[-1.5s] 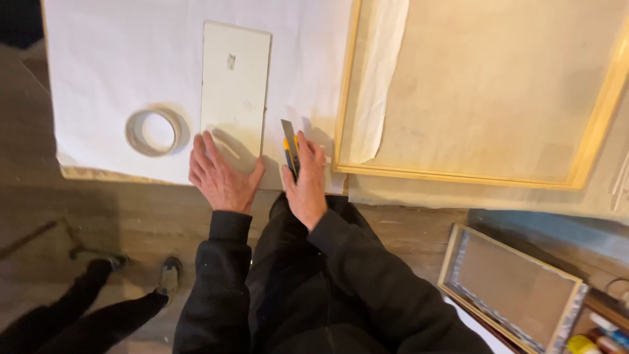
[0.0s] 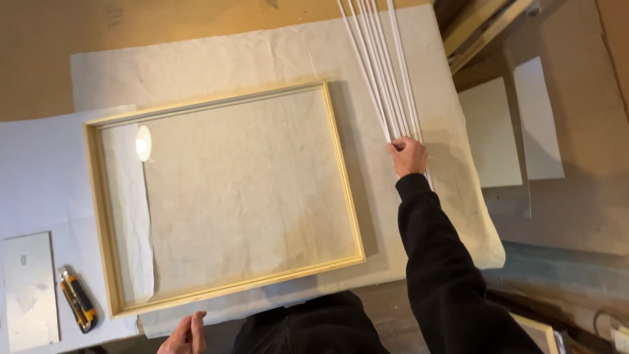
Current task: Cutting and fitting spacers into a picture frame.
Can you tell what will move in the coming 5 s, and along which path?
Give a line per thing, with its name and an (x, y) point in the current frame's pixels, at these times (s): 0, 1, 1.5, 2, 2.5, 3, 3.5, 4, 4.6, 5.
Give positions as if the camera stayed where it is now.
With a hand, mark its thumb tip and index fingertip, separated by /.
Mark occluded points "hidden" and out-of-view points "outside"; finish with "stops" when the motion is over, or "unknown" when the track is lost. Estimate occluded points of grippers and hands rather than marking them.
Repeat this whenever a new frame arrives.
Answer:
long white spacer strip: (366, 69) (393, 203) (330, 271) (279, 294) (281, 294) (285, 302) (284, 303) (255, 285) stops
left hand: (196, 316)/(202, 318) (391, 199)/(395, 192) (235, 249)/(243, 242) (173, 324)/(183, 306) (174, 327)/(185, 312) (173, 344)/(176, 338) (176, 348)/(176, 340) (139, 320)/(142, 308) (143, 334)/(131, 315) (102, 343)/(77, 317)
right hand: (391, 146)/(394, 146) (457, 351)/(453, 341) (446, 306)/(447, 293) (405, 268)/(403, 259) (395, 268)/(390, 260) (361, 279)/(356, 273) (362, 279)/(358, 272) (350, 267)/(346, 261) (349, 261)/(344, 256) (349, 258)/(345, 253)

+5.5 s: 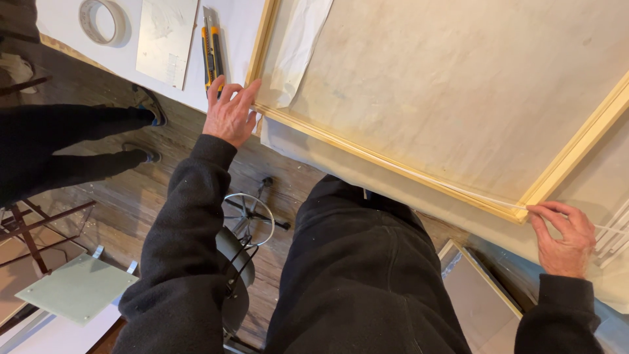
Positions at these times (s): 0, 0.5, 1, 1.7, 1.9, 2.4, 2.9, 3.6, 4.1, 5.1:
yellow and black utility knife: (211, 54) (211, 54) (211, 54) (211, 54) (211, 54) (207, 45) (277, 80) (506, 215) (501, 209) (532, 206)
long white spacer strip: (432, 181) (432, 174) (434, 175) (436, 175) (433, 175) (424, 173) (437, 174) (445, 167) (447, 169) (434, 167)
left hand: (247, 112)/(257, 79) (251, 103)/(257, 101) (253, 101)/(259, 97) (243, 103)/(252, 98) (256, 110)/(263, 102) (218, 71)/(195, 59) (283, 118)/(276, 78) (487, 222)/(499, 202) (485, 219)/(501, 195) (485, 221)/(499, 196)
right hand: (530, 217)/(532, 210) (524, 218)/(527, 211) (525, 222)/(524, 213) (518, 218)/(519, 211) (521, 221)/(524, 216) (515, 219)/(516, 210) (533, 222)/(535, 215) (522, 221)/(519, 206) (499, 220)/(507, 212) (517, 206)/(534, 202)

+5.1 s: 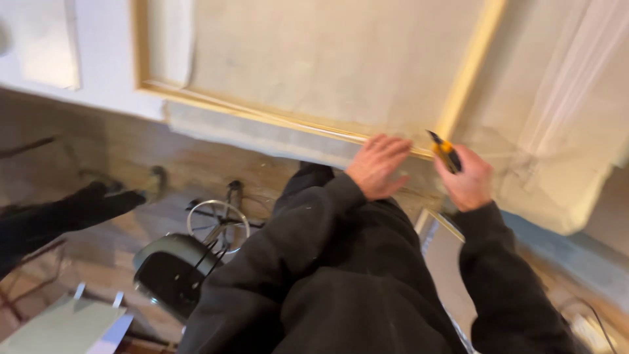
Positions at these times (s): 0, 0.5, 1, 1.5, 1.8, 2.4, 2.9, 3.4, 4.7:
yellow and black utility knife: (445, 153) (439, 167) (440, 170) (448, 167) (447, 166) (446, 165) (441, 162) (438, 161) (487, 208)
left hand: (406, 177)/(411, 150) (236, 120)/(226, 96) (160, 104)/(162, 98) (160, 102)/(163, 100) (158, 101)/(161, 99) (154, 105)/(156, 95) (159, 105)/(163, 97) (260, 126)/(263, 122) (406, 153)/(406, 158)
right hand: (432, 157)/(444, 149) (438, 169)/(441, 156) (439, 171)/(443, 160) (442, 171)/(451, 158) (440, 171)/(446, 160) (440, 174)/(444, 164) (440, 173)/(442, 160) (439, 168)/(438, 158) (479, 221)/(479, 202)

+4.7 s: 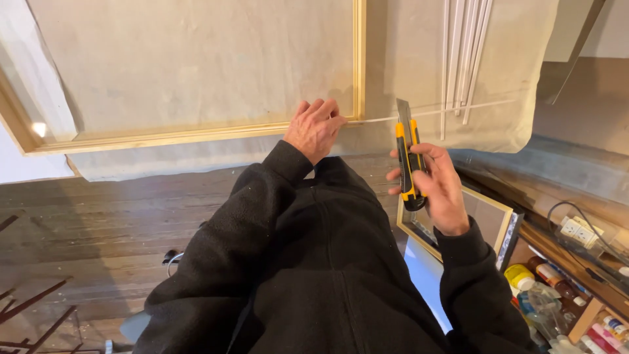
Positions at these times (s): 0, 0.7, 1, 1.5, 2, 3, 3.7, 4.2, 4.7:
yellow and black utility knife: (410, 159) (378, 178) (363, 169) (405, 169) (418, 174) (370, 168) (366, 164) stops
left hand: (338, 121)/(340, 125) (344, 121)/(342, 124) (345, 119)/(345, 121) stops
right hand: (418, 170)/(416, 149) (364, 173)/(367, 164) (353, 164)/(349, 157) (393, 174)/(402, 154) (426, 189)/(431, 168) (359, 176)/(363, 158) (354, 173)/(360, 152) stops

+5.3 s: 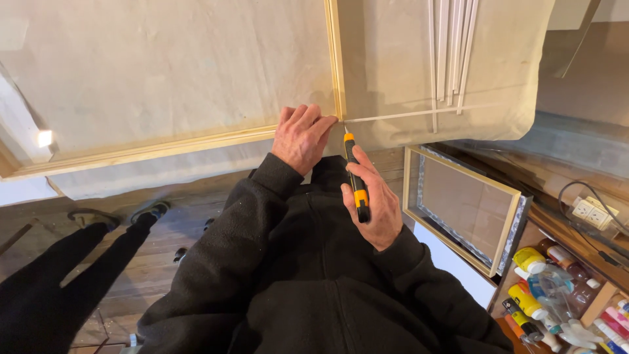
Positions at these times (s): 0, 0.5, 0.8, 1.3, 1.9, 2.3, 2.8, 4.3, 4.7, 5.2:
yellow and black utility knife: (355, 175) (387, 183) (412, 194) (409, 230) (498, 312) (514, 319) (469, 201) (352, 197) (343, 190) (342, 190)
long white spacer strip: (260, 130) (258, 133) (267, 176) (284, 219) (265, 289) (260, 284) (319, 203) (266, 164) stops
left hand: (331, 123)/(333, 122) (330, 124)/(329, 126) (335, 163)/(341, 159) (358, 213)/(363, 203) (366, 304)/(369, 296) (360, 284)/(372, 287) (145, 203)/(149, 198) (321, 158)/(328, 158) stops
right hand: (344, 183)/(349, 164) (368, 221)/(391, 175) (408, 222)/(425, 204) (389, 247)/(430, 224) (410, 270)/(441, 286) (422, 277)/(462, 289) (418, 198)/(438, 196) (345, 210)/(365, 186) (340, 203)/(349, 180) (339, 202)/(347, 178)

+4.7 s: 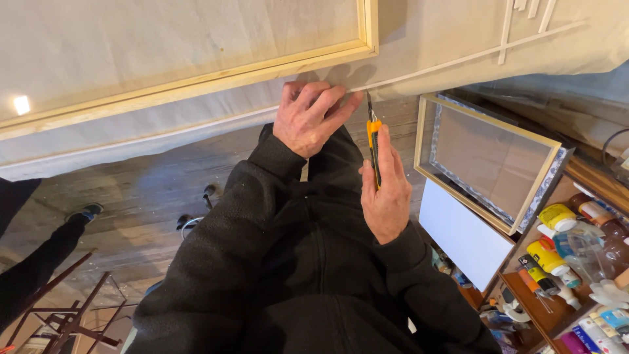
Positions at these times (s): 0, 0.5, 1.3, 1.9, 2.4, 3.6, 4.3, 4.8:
yellow and black utility knife: (374, 143) (373, 142) (372, 142) (370, 140) (370, 137) (368, 134) stops
right hand: (370, 161)/(383, 128) (368, 160)/(381, 125) (367, 159)/(379, 124) (363, 159)/(376, 123) (366, 158)/(377, 119) (363, 156)/(381, 120) (361, 150)/(374, 131) (361, 150)/(373, 130)

